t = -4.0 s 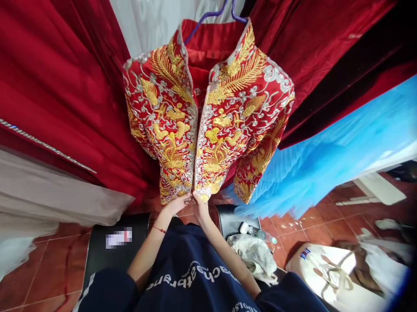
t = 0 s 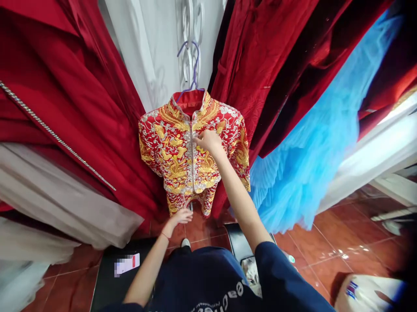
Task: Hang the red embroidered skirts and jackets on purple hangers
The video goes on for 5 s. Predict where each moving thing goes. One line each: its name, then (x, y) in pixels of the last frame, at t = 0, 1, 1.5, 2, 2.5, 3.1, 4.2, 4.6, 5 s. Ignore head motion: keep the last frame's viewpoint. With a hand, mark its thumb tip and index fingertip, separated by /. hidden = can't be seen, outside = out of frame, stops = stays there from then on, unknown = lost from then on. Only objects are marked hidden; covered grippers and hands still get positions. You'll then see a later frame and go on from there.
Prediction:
red jacket with gold embroidery: (193, 146) (190, 128) (196, 134) (200, 130) (213, 118) (216, 122) (219, 122) (216, 122) (209, 134)
left hand: (190, 197)/(191, 196) (132, 105)/(129, 117) (156, 115)/(145, 119) (172, 109)/(160, 114) (189, 115)/(195, 101) (207, 122)/(207, 126) (210, 121)/(209, 126) (207, 116)/(207, 123) (211, 120)/(205, 118)
right hand: (195, 131)/(197, 137) (243, 112)/(247, 125) (231, 105)/(232, 112) (216, 95)/(216, 105) (203, 134)/(204, 122) (204, 135)/(199, 133) (205, 132)/(205, 134) (206, 130)/(206, 138) (200, 151)/(201, 159)

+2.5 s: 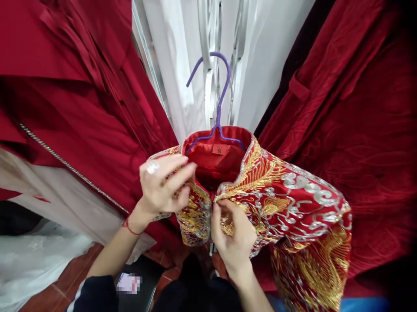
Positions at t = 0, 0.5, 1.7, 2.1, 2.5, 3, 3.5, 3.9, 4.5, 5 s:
red jacket with gold embroidery: (238, 199) (245, 203) (252, 209) (246, 203) (231, 209) (220, 200) (219, 200) (226, 198) (225, 201) (229, 188)
left hand: (188, 182)/(197, 167) (220, 203)/(219, 209) (225, 209)/(223, 214) (223, 193)/(221, 204) (231, 200)/(221, 191) (228, 209)/(213, 187) (210, 213)/(182, 199) (176, 204)/(149, 194) (173, 183)/(133, 173) (128, 151)/(130, 152)
right hand: (217, 210)/(216, 197) (213, 220)/(206, 212) (215, 216)/(213, 221) (218, 213)/(216, 225) (213, 226)/(211, 238) (210, 242)/(210, 254) (212, 251)/(210, 256) (235, 268)/(230, 269) (238, 214)/(265, 205) (269, 193)/(319, 180)

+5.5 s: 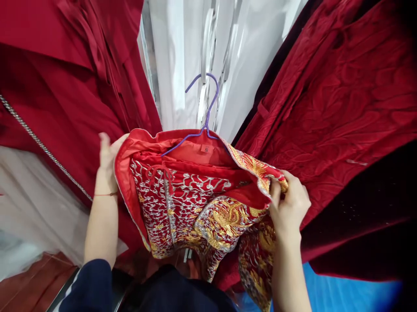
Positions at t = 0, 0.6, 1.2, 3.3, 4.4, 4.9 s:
red jacket with gold embroidery: (225, 195) (252, 235) (262, 283) hidden hidden hidden
left hand: (101, 139)/(135, 138) (156, 151)/(156, 149) (146, 155)/(136, 156) unknown
right hand: (273, 180)/(274, 171) (282, 195)/(278, 200) (297, 259)/(297, 274) unknown

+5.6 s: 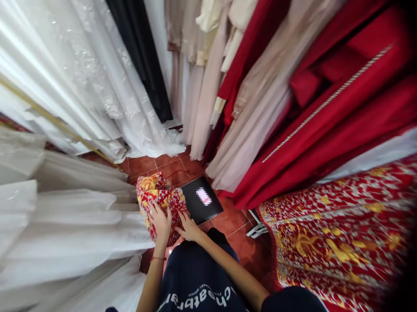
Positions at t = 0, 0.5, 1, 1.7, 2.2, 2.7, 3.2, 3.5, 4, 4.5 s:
red embroidered skirt: (339, 234) (339, 234) (339, 234) outside outside outside outside outside outside outside
left hand: (167, 208)/(155, 201) (249, 224)/(250, 224) outside outside (388, 143)/(397, 141) outside outside outside outside outside
right hand: (175, 228)/(177, 211) (278, 220)/(269, 216) outside outside outside outside outside outside outside outside

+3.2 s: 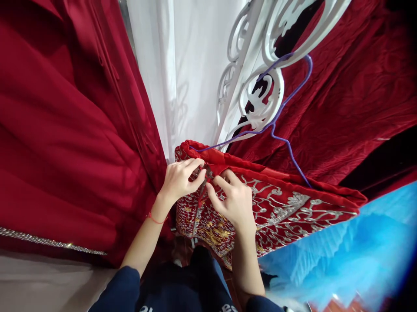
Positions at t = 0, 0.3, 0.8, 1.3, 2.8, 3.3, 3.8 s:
red embroidered skirt: (254, 204) (247, 202) (250, 199) (253, 200) (237, 194) (238, 195) (239, 204)
left hand: (204, 170)/(203, 166) (194, 170)/(202, 164) (194, 169)/(205, 156) (198, 165)/(204, 164) (209, 185)/(218, 183) (193, 170)/(196, 168) (186, 161)/(173, 148)
right hand: (210, 183)/(214, 186) (244, 191)/(247, 208) (211, 174)/(211, 176) (206, 171)/(206, 177) (213, 191)/(211, 204) unknown

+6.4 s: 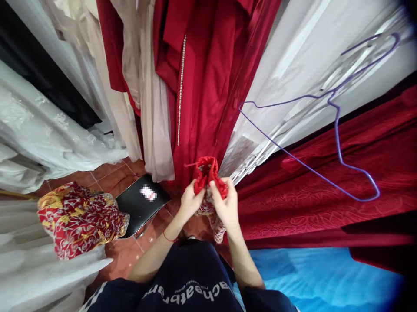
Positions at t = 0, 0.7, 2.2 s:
red embroidered skirt: (210, 186) (209, 197) (168, 162)
left hand: (203, 183)/(203, 181) (170, 169)/(170, 158) (171, 173)/(156, 170)
right hand: (216, 181)/(221, 185) (270, 178)/(274, 186) unknown

